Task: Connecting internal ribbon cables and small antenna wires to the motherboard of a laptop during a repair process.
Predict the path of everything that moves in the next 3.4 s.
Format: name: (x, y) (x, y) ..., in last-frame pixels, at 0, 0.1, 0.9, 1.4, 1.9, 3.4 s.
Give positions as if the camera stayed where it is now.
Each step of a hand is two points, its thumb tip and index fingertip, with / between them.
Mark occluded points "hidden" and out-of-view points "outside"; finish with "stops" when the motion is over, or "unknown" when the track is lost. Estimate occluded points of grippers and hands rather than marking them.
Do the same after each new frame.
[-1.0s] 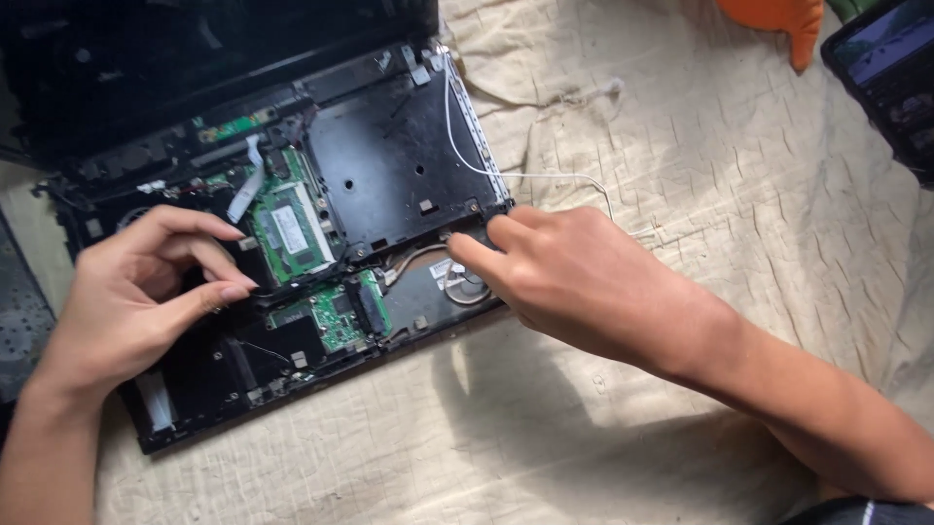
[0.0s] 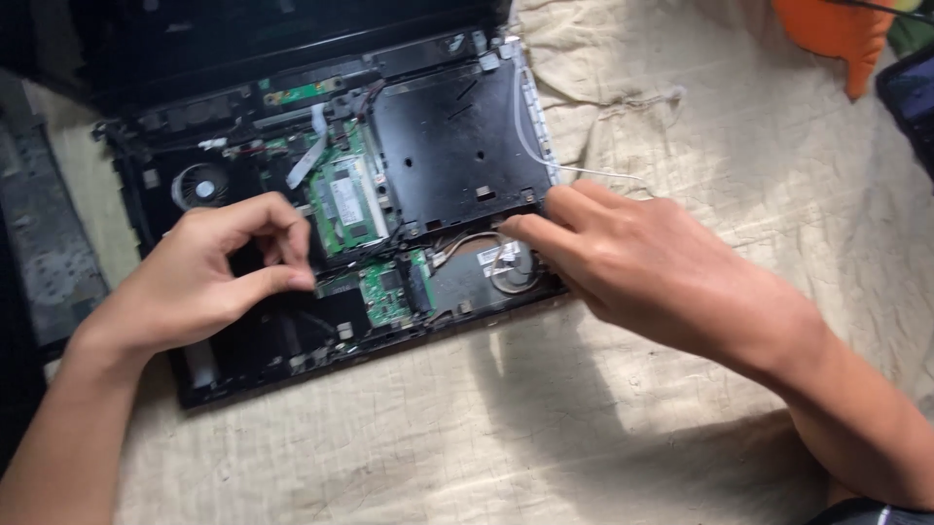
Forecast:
left hand: (312, 281)/(308, 261) (308, 278)/(307, 268) (306, 285)/(303, 292) (309, 277)/(304, 289) (318, 277)/(304, 291) (277, 222)/(287, 191)
right hand: (564, 248)/(528, 213) (552, 247)/(557, 233) (598, 260)/(588, 245) (584, 259)/(586, 246) (539, 230)/(508, 200) (286, 184)/(316, 179)

